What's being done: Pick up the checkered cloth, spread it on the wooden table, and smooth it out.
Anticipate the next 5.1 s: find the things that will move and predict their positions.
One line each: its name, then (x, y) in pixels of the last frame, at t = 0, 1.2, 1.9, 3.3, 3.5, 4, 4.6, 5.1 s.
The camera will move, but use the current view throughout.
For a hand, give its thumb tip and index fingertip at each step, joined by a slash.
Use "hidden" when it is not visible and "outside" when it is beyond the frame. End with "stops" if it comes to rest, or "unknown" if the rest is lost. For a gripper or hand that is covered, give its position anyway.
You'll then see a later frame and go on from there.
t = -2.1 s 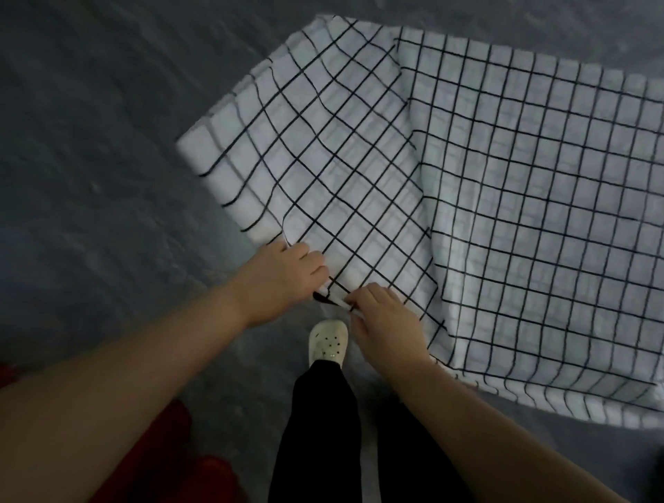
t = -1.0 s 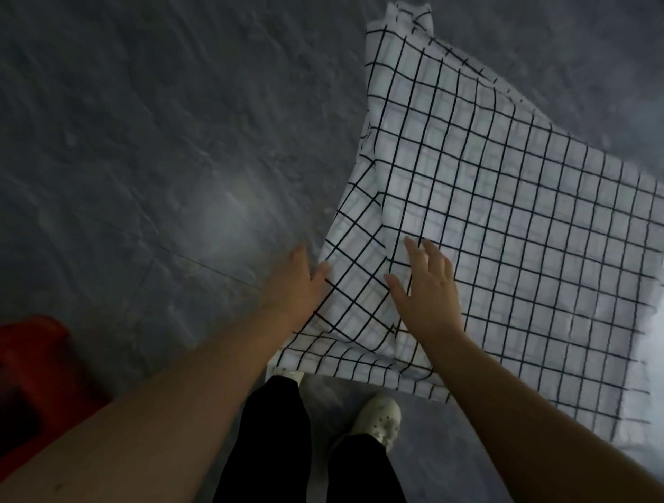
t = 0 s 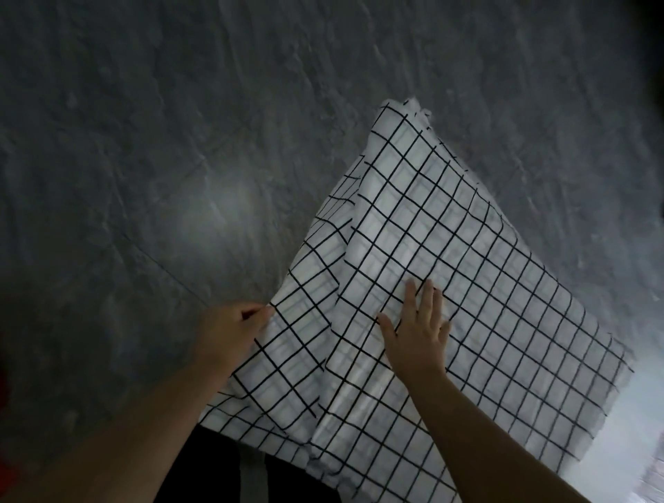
white checkered cloth: (436, 332) (413, 331) (434, 326) (447, 349) stops
left hand: (272, 307)/(272, 321) (342, 308)/(333, 261) (373, 320)/(374, 269) (478, 344)/(490, 305) (477, 344)/(489, 306) (489, 379)/(507, 371) outside/(435, 489) outside
right hand: (382, 310)/(415, 278) (396, 299)/(429, 267) (458, 283)/(497, 264) (592, 339)/(615, 330) (607, 339)/(626, 340) outside outside outside

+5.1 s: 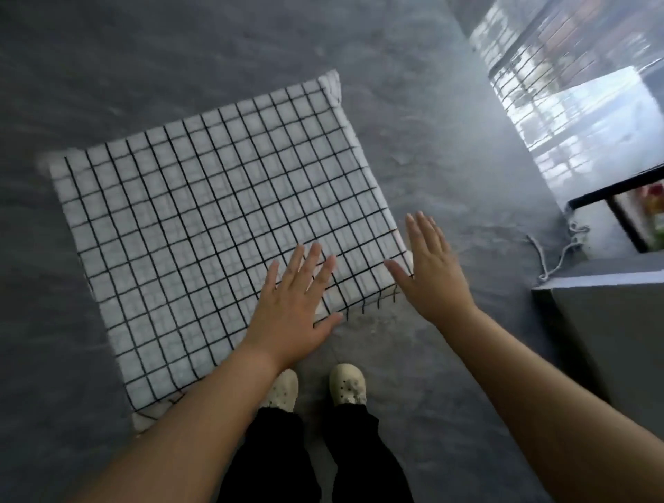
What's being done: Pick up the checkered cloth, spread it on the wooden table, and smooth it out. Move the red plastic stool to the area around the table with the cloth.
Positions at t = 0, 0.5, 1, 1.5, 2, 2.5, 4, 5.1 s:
plain red plastic stool: hidden hidden hidden outside outside outside outside (462, 176)

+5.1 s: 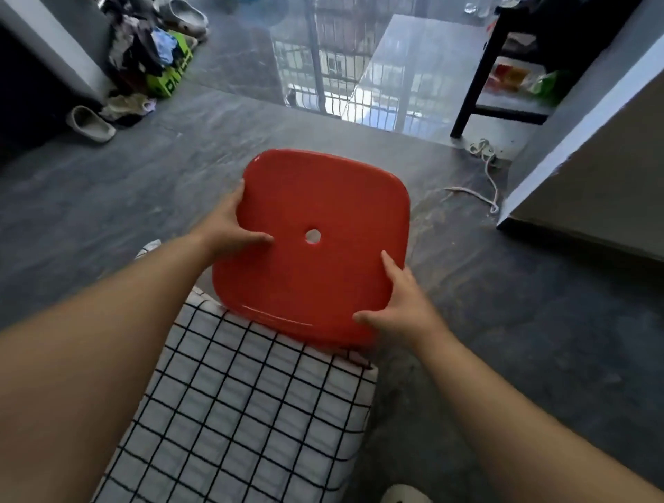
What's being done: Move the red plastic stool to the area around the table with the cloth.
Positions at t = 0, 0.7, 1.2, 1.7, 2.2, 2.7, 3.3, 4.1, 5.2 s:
plain red plastic stool: (313, 244) (296, 233) (286, 217) (302, 234) stops
left hand: (278, 238)/(244, 183) (312, 263)/(265, 237) (295, 233)/(251, 208) outside/(605, 451) unknown
right hand: (351, 318)/(387, 249) (345, 298)/(347, 245) (345, 279)/(346, 230) outside unknown

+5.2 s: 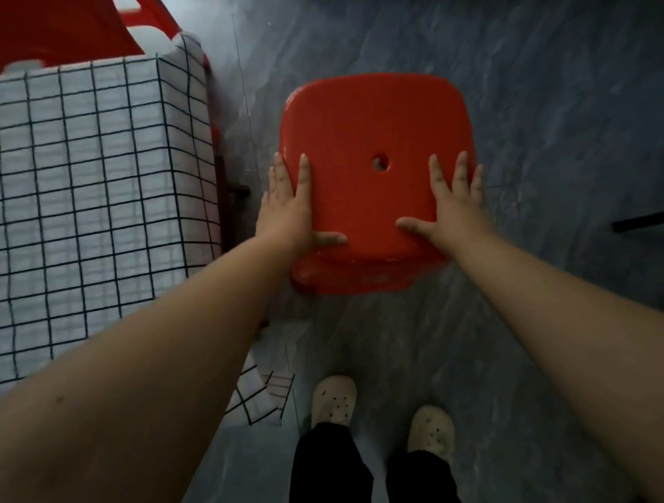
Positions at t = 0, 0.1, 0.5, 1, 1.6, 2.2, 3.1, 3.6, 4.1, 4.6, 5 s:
plain red plastic stool: (379, 176) (377, 169) (367, 201) stops
left hand: (347, 238)/(299, 150) (351, 225)/(306, 139) (434, 283)/(425, 231) outside outside outside outside outside outside outside outside
right hand: (395, 218)/(437, 151) (400, 205)/(442, 139) (523, 356)/(547, 320) outside outside outside outside outside outside outside outside

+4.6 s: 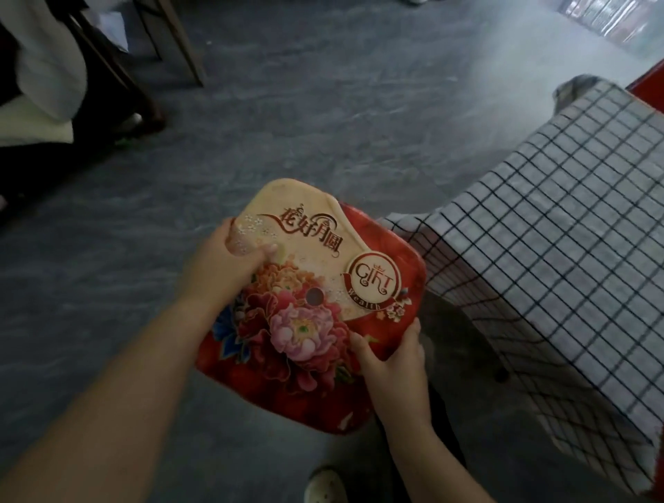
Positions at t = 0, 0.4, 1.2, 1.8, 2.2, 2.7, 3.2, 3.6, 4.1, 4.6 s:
red stool with floral printed seat: (313, 301) (289, 183) (403, 156) (397, 151) (383, 118) stops
left hand: (281, 239)/(239, 214) (305, 33)/(275, 30) (443, 67)/(422, 38) (452, 70)/(444, 30) (649, 210)/outside outside unknown
right hand: (350, 331)/(408, 308) (373, 132)/(410, 134) (471, 106)/(518, 95) (478, 102)/(514, 94) outside outside outside outside unknown

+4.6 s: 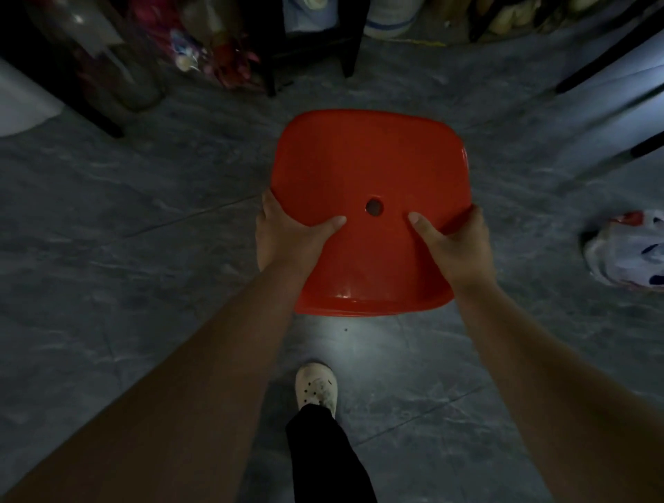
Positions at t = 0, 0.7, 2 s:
plain red plastic stool: (371, 211) (75, 430) outside
left hand: (345, 215)/(270, 184) outside outside
right hand: (406, 210)/(452, 202) outside outside

